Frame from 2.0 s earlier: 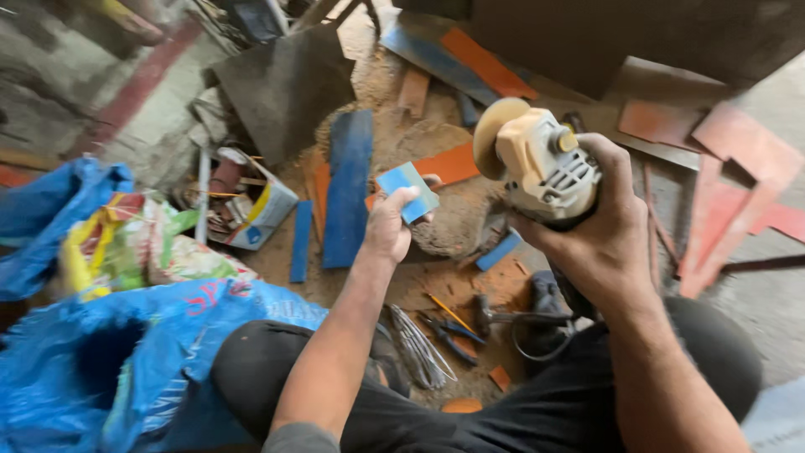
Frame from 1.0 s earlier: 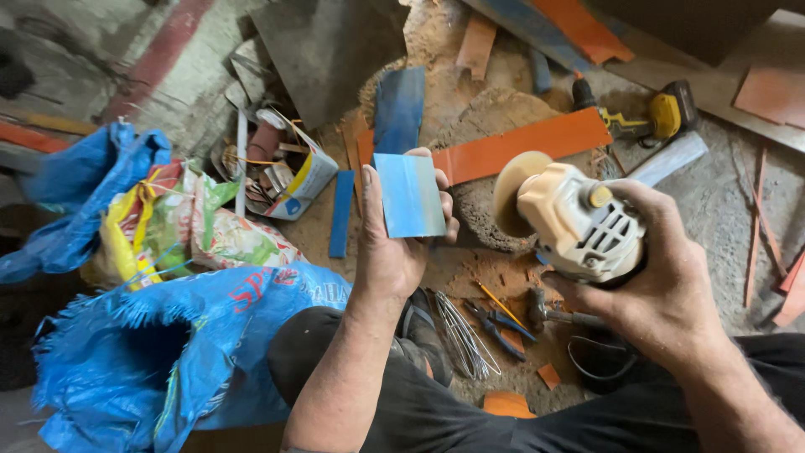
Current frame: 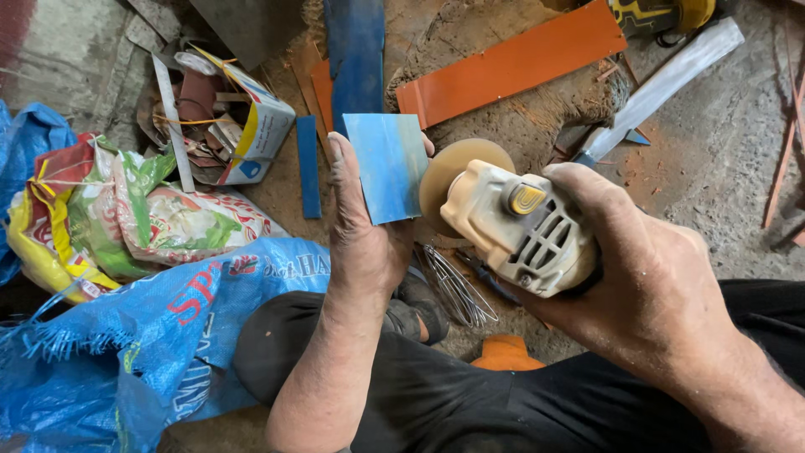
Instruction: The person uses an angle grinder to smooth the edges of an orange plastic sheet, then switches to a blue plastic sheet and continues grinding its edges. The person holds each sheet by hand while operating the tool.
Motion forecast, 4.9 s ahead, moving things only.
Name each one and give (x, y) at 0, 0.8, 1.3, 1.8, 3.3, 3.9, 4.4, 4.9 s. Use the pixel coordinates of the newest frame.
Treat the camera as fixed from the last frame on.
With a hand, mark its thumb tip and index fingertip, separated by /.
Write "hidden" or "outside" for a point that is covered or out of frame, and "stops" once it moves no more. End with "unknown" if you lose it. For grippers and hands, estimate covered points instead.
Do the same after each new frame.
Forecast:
small blue plastic sheet: (387, 166) (396, 170) (404, 173) (404, 175) (433, 201) (433, 199) (432, 195) (421, 187)
white angle grinder: (513, 224) (504, 233) (505, 228) (508, 224) (539, 188) (538, 191) (536, 192) (522, 207)
left hand: (323, 143)/(403, 132) (337, 151)/(412, 134) (349, 154)/(419, 137) (350, 155)/(418, 137) (392, 178)/(444, 163) (392, 181)/(444, 161) (392, 174)/(443, 155) (378, 167)/(438, 154)
right hand: (506, 284)/(558, 164) (499, 289)/(541, 177) (500, 284)/(542, 176) (499, 281)/(545, 172) (516, 252)/(583, 142) (519, 256)/(581, 141) (519, 257)/(577, 147) (517, 273)/(565, 157)

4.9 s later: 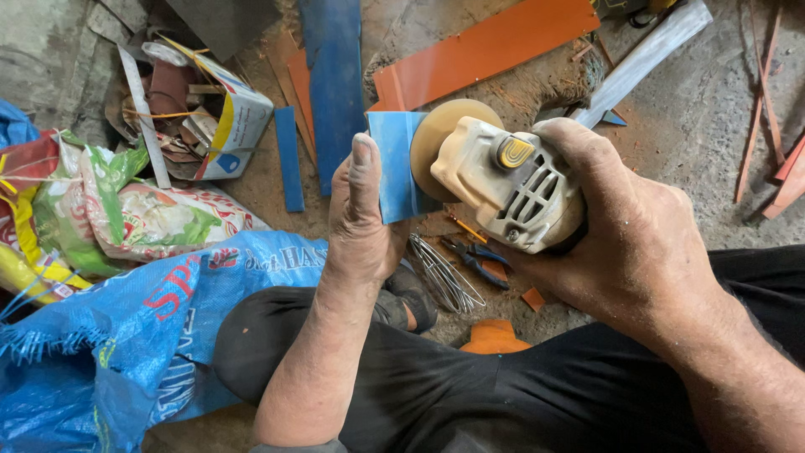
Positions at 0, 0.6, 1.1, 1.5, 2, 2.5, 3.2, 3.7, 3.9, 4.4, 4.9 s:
small blue plastic sheet: (400, 166) (390, 153) (387, 144) (389, 147) (396, 155) (404, 162) (413, 171) (416, 174) (418, 175) (417, 174) (413, 165)
white angle grinder: (502, 181) (489, 199) (487, 205) (487, 204) (494, 194) (504, 186) (516, 174) (522, 165) (524, 161) (521, 166) (516, 175)
left hand: (354, 145)/(416, 132) (337, 134)/(400, 125) (332, 127)/(401, 114) (333, 126)/(400, 116) (344, 135)/(411, 124) (357, 137)/(421, 129) (368, 151)/(428, 135) (374, 152)/(431, 136) (377, 152)/(435, 142) (374, 149)/(433, 133) (366, 141)/(429, 130)
right hand: (499, 249)/(543, 128) (488, 264)/(523, 146) (487, 268)/(521, 148) (489, 267)/(525, 152) (493, 262)/(530, 140) (505, 246)/(544, 131) (508, 242)/(555, 121) (511, 230)/(565, 112) (515, 229)/(570, 108) (510, 232)/(564, 110) (510, 236)/(554, 121)

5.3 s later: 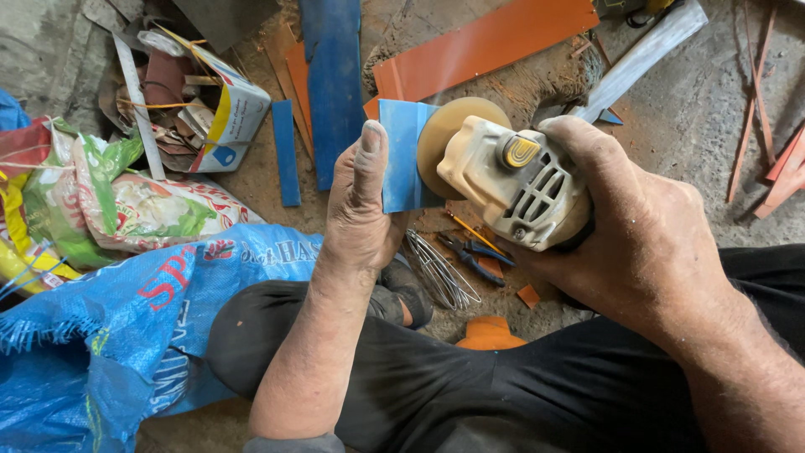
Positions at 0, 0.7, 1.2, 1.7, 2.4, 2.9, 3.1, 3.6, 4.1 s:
small blue plastic sheet: (410, 155) (401, 144) (397, 142) (394, 141) (393, 142) (396, 145) (401, 148) (410, 163) (417, 170)
white angle grinder: (509, 179) (496, 197) (491, 204) (489, 210) (490, 208) (493, 206) (497, 201) (509, 187) (524, 166)
left hand: (363, 133)/(424, 127) (352, 120)/(410, 121) (348, 124)/(409, 118) (343, 124)/(410, 111) (343, 126)/(407, 117) (345, 127)/(410, 119) (352, 126)/(412, 121) (367, 142)/(427, 132) (382, 147)/(436, 141)
right hand: (513, 243)/(549, 129) (504, 262)/(533, 144) (495, 266)/(531, 147) (494, 270)/(529, 155) (505, 272)/(530, 151) (509, 267)/(532, 151) (509, 274)/(536, 150) (511, 242)/(552, 132) (522, 232)/(570, 111)

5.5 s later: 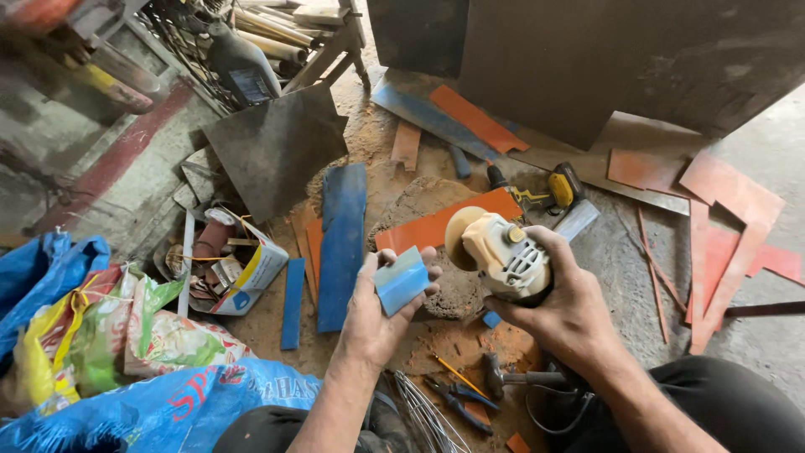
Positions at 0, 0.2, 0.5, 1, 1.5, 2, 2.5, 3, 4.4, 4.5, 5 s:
small blue plastic sheet: (401, 281) (402, 275) (395, 277) (396, 269) (390, 259) (395, 258) (398, 260) (401, 262) (412, 271) stops
white angle grinder: (503, 255) (500, 255) (500, 263) (500, 269) (479, 294) (470, 302) (468, 304) (469, 304) (475, 295) stops
left hand: (376, 250)/(396, 255) (379, 258)/(399, 238) (377, 259)/(397, 241) (370, 264)/(382, 235) (354, 257)/(383, 229) (367, 257)/(389, 225) (374, 260)/(392, 230) (374, 261)/(403, 240) (387, 269)/(414, 258) stops
right hand: (492, 305)/(525, 232) (489, 304)/(519, 229) (489, 308)/(518, 236) (489, 312)/(518, 242) (481, 340)/(494, 261) (483, 346)/(489, 267) (474, 351)/(487, 268) (473, 351)/(486, 270) (482, 340)/(495, 263) (482, 337)/(493, 259) (483, 335)/(496, 255)

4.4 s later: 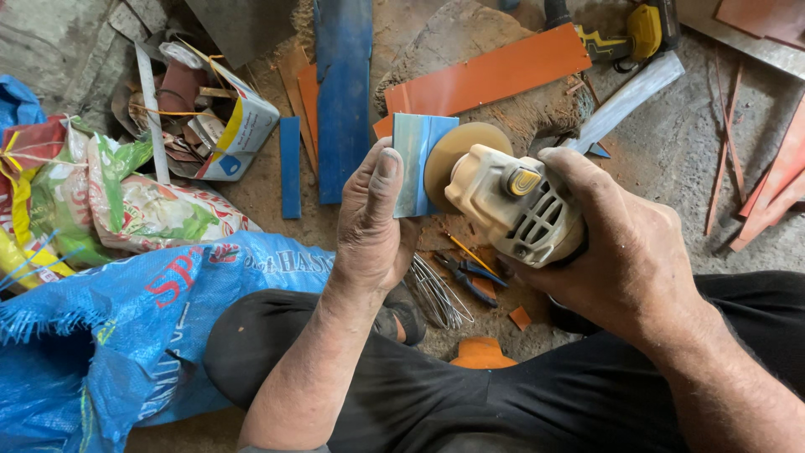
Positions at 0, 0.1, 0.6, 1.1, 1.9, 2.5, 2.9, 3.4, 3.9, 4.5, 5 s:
small blue plastic sheet: (421, 165) (422, 165) (423, 172) (426, 178) (431, 180) (393, 147) (402, 149) (402, 152) (409, 158) (420, 167) (423, 171)
white angle grinder: (511, 201) (511, 199) (516, 195) (520, 188) (551, 155) (493, 208) (489, 212) (489, 216) (494, 212) (509, 190) (518, 181)
left hand: (384, 162)/(425, 144) (386, 162)/(426, 147) (390, 168)/(423, 147) (395, 171)/(427, 154) (397, 168)/(435, 150) (345, 140)/(388, 105) (363, 146)/(395, 103) (364, 152)/(398, 115) (371, 159)/(412, 132) (385, 161)/(418, 139) (392, 166)/(425, 142)
right hand: (510, 259)/(551, 156) (511, 256)/(551, 151) (512, 254)/(555, 145) (515, 251)/(565, 138) (527, 218)/(607, 111) (500, 259)/(526, 165) (497, 274)/(522, 166) (490, 277)/(524, 168) (505, 269)/(530, 164) (509, 249)/(548, 142) (510, 242)/(562, 130)

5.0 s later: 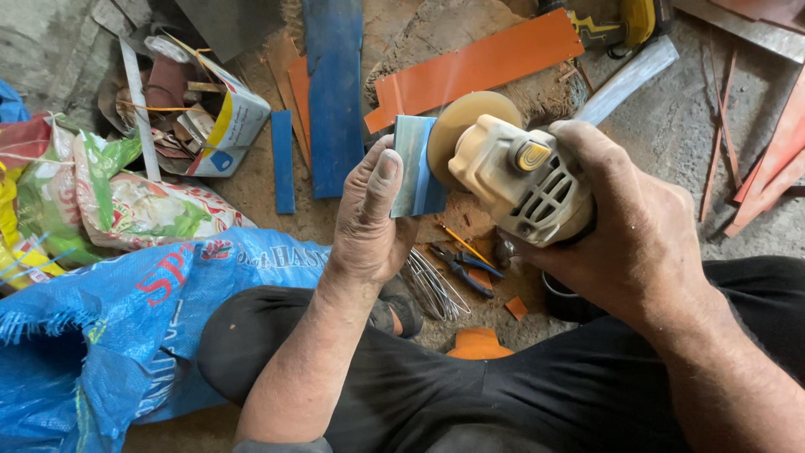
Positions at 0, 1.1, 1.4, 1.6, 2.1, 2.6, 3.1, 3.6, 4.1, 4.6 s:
small blue plastic sheet: (420, 166) (401, 154) (393, 146) (394, 146) (394, 146) (391, 144) (393, 145) (400, 150) (411, 159) (421, 172)
white angle grinder: (517, 176) (536, 167) (496, 198) (496, 199) (495, 201) (500, 196) (500, 197) (501, 196) (506, 186) (511, 177)
left hand: (388, 162)/(422, 136) (357, 145)/(398, 100) (350, 146)/(383, 100) (356, 151)/(383, 104) (360, 162)/(382, 109) (357, 162)/(378, 107) (360, 160)/(381, 107) (365, 165)/(391, 107) (373, 165)/(417, 126) (383, 174)/(424, 136)
right hand: (509, 238)/(563, 124) (520, 230)/(586, 123) (499, 253)/(533, 152) (502, 255)/(534, 155) (500, 261)/(534, 156) (506, 259)/(537, 152) (505, 258)/(540, 150) (507, 264)/(542, 150) (505, 248)/(549, 139) (503, 242)/(559, 128)

